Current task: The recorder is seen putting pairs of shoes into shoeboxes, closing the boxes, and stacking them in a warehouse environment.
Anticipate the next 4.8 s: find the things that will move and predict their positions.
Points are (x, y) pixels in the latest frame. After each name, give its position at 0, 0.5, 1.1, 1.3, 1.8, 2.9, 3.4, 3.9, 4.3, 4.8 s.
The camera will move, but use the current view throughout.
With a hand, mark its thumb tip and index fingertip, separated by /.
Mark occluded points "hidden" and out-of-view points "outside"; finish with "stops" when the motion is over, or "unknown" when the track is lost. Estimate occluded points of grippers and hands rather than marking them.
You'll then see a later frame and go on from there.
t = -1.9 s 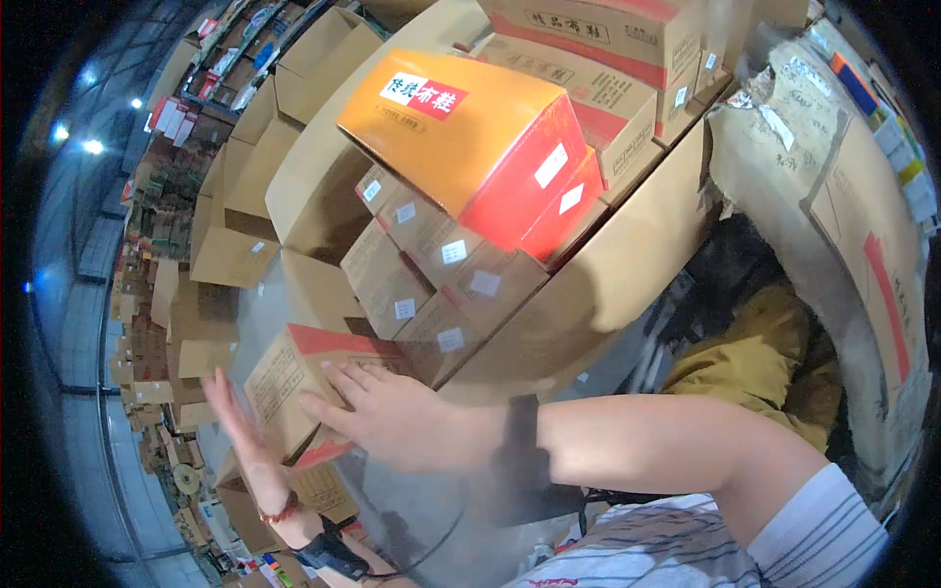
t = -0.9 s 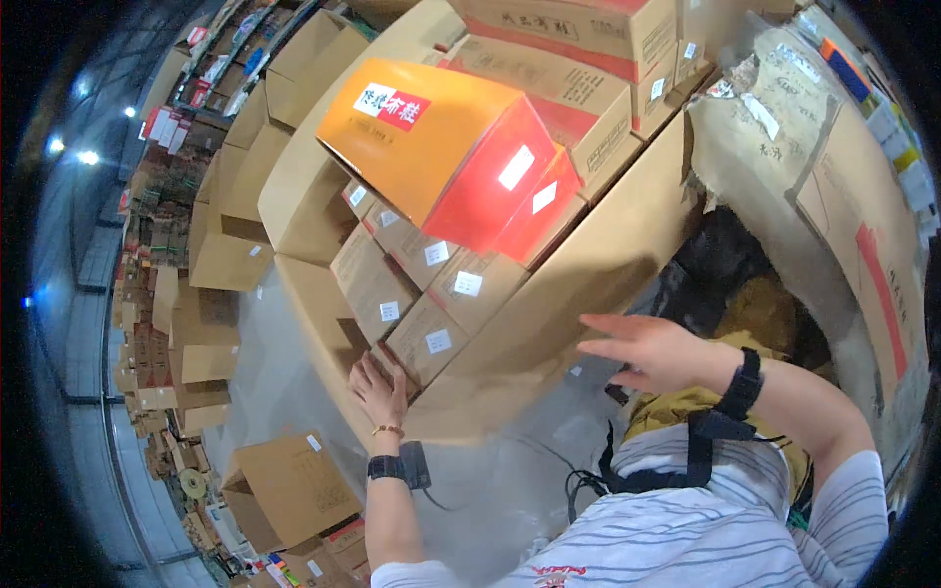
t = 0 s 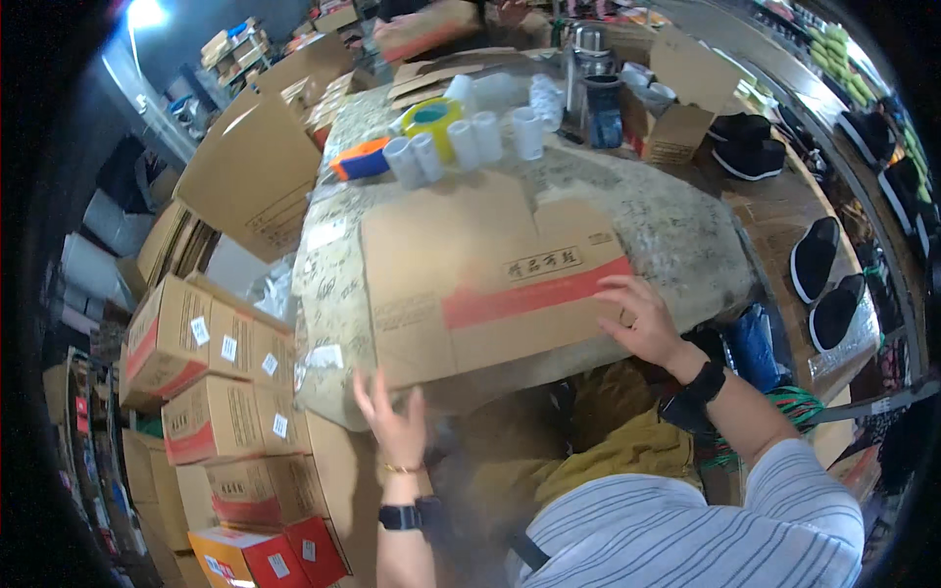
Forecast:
brown folding shoebox with red stripe: (493, 279) (452, 292) (473, 239) (475, 234) (484, 245) (482, 240) (498, 234) (479, 252) (467, 237) (489, 251)
pair of black cloth shoes: (826, 287) (826, 287) (826, 287) (826, 287) (826, 287) (809, 258) (738, 207) (654, 207) (495, 236) hidden
left hand: (413, 398)/(379, 375) (376, 377)/(343, 356) (340, 226)/(362, 219) (414, 262)/(354, 222) (399, 263)/(381, 238) (441, 260)/(419, 221) (521, 313)/(515, 279) (485, 289)/(496, 255) (435, 285)/(428, 276) (381, 292)/(379, 270)
right hand: (594, 332)/(591, 296) (593, 323)/(594, 272) (532, 216)/(518, 185) (504, 217)/(498, 206) (557, 208)/(551, 154) (805, 254)/(810, 264) (689, 263)/(670, 245) (630, 243)/(611, 221) (566, 203)/(558, 192) (575, 183)/(565, 156)

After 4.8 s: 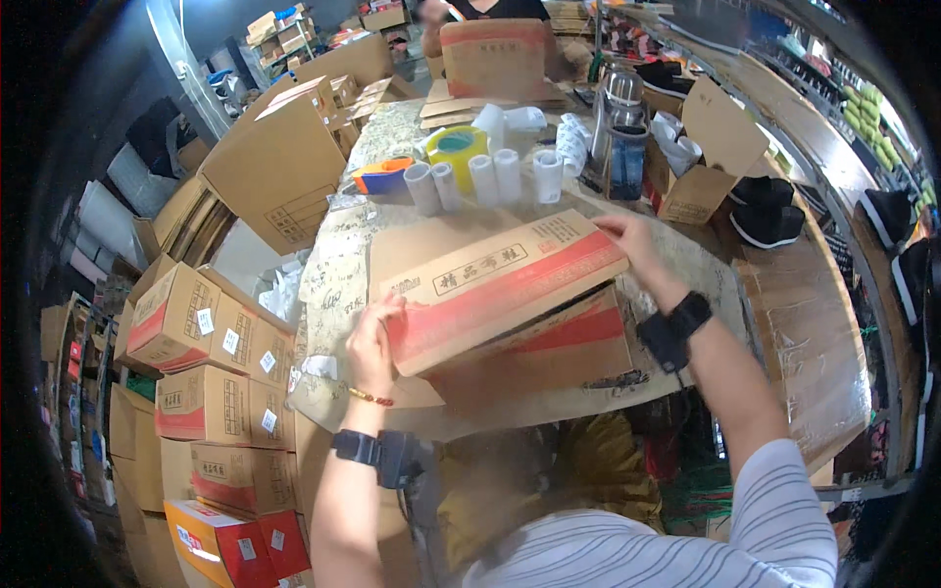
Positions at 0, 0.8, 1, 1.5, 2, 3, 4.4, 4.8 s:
brown folding shoebox with red stripe: (500, 294) (513, 294) (539, 317) (185, 406) (165, 386) stops
brown folding shoebox with red stripe: (529, 360) (529, 360) (529, 360) (529, 360) (529, 360) (503, 312) (504, 289) (507, 312)
left hand: (392, 315)/(393, 296) (494, 366)/(485, 290) (483, 399)/(485, 354) (242, 446)/(192, 452) (142, 400)/(159, 392) (398, 394)/(371, 357) (410, 312)/(370, 255) (417, 323)/(385, 258)
right hand: (593, 237)/(588, 208) (580, 292)/(564, 247) (633, 294)/(616, 281) (445, 463)/(412, 417) (476, 474)/(452, 454) (594, 377)/(618, 335) (584, 220)/(590, 189) (561, 278)/(571, 222)

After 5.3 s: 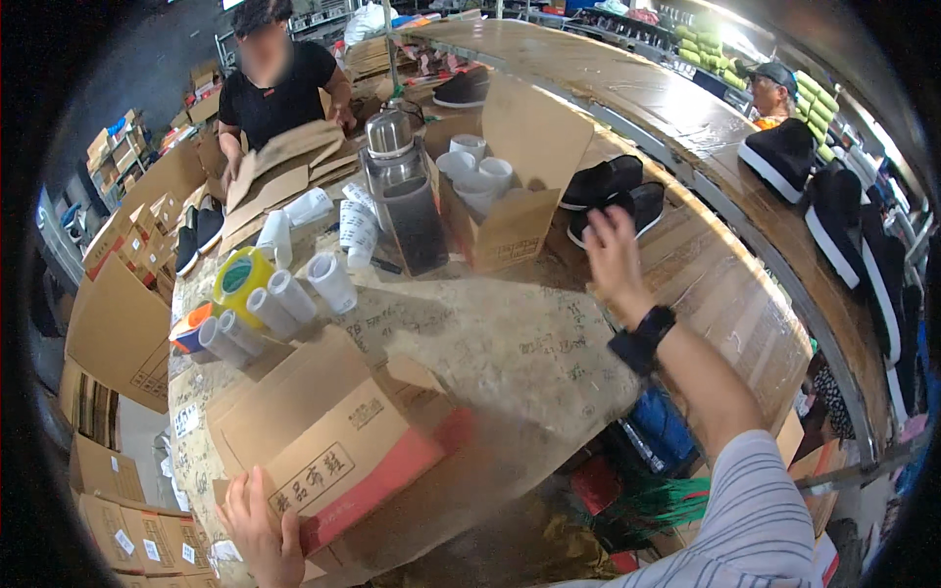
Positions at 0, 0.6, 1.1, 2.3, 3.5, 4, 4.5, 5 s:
brown folding shoebox with red stripe: (335, 448) (328, 446) (330, 447) (261, 473) (297, 454) (306, 448) hidden hidden
pair of black cloth shoes: (613, 198) (622, 206) (634, 322) (287, 469) hidden hidden hidden hidden
left hand: (292, 510)/(255, 474) (296, 514)/(256, 477) (292, 506)/(257, 470) (278, 528)/(280, 527) (310, 519)/(260, 461) (301, 541)/(243, 548) unknown
right hand: (589, 232)/(593, 218) (610, 200)/(630, 192) (622, 333)/(599, 326) (334, 426)/(331, 416) (353, 434)/(316, 389) (379, 389)/(366, 382) (372, 445)/(353, 408) (391, 455)/(377, 431)

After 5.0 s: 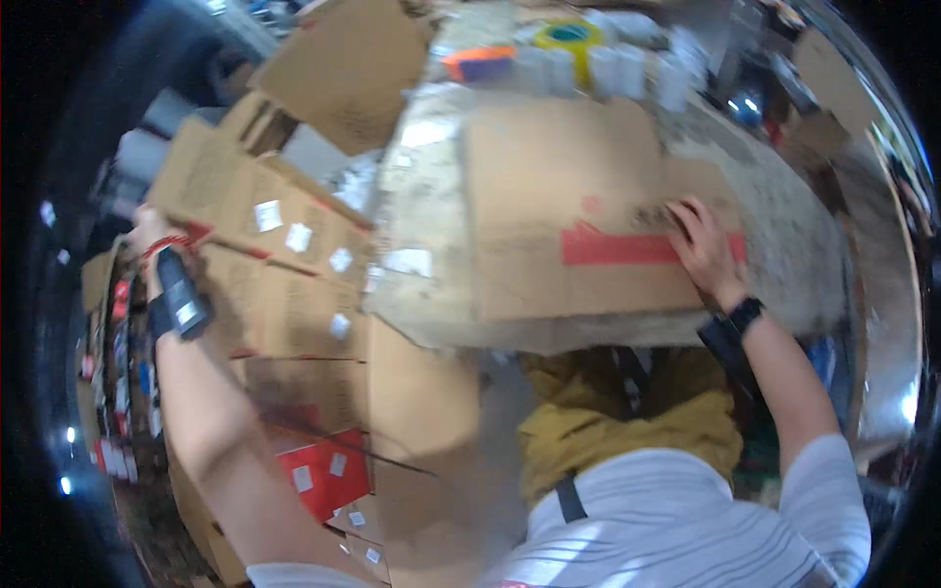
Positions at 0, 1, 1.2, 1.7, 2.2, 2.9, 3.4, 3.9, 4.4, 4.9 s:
flat brown shoebox blank with red stripe: (595, 218) (595, 218) (595, 218) (595, 218) (595, 218) (616, 218) (619, 205) (649, 218) stops
left hand: (164, 204)/(146, 204) (307, 200)/(292, 196) (497, 284)/(484, 235) (530, 317)/(509, 254) (524, 324)/(507, 256) (513, 293)/(486, 247) (483, 278)/(465, 242) (587, 323)/(590, 312) (579, 254)/(589, 255) (568, 255)/(542, 247)
right hand: (674, 234)/(674, 207) (673, 232)/(678, 209) (673, 223)/(678, 205) (670, 228)/(674, 208) (667, 237)/(674, 216) (721, 285)/(738, 241) (698, 282)/(729, 233) (747, 417)/(753, 398) (637, 548)/(647, 542) (664, 530)/(692, 528)

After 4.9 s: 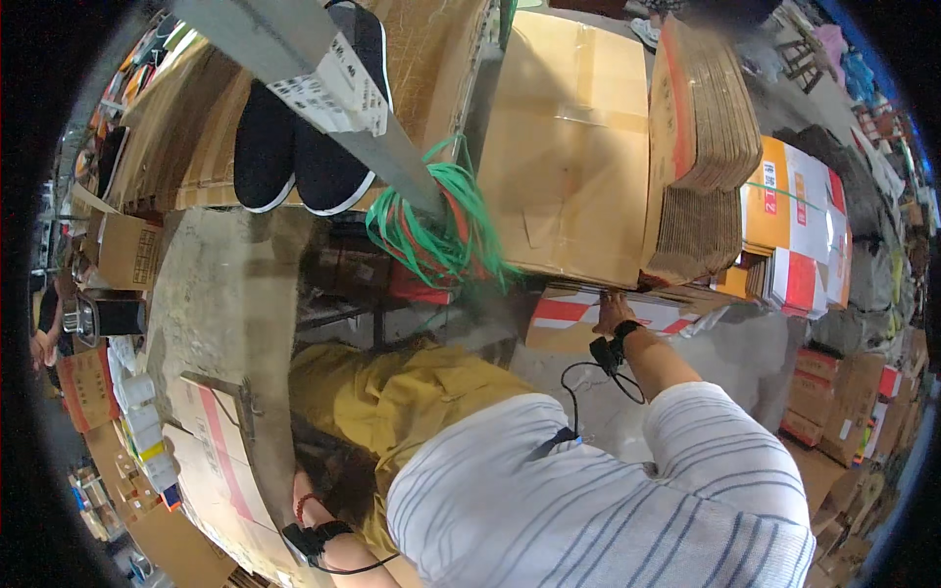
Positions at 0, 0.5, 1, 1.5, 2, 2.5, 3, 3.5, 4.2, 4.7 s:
flat red and white cardboard sheets: (610, 318) (611, 316) (623, 323) (525, 316) (502, 305) (481, 310) (483, 305) (481, 306) (478, 314) (482, 297)
left hand: (286, 463)/(288, 471) (292, 464)/(290, 475) (293, 464)/(294, 473) (302, 469)/(303, 477) (309, 485)/(309, 473) (309, 486)/(306, 472) (301, 486)/(298, 470) (304, 489)/(297, 471) (305, 489)/(303, 470) (304, 449)/(297, 443)
right hand: (594, 335)/(604, 291) (598, 314)/(603, 289) (603, 316)/(604, 315) (505, 318)/(507, 316) (513, 330)/(488, 311) (505, 321)/(481, 302) (502, 324)/(482, 310) (496, 325)/(475, 313) (505, 329)/(499, 320) (519, 300)/(508, 288)

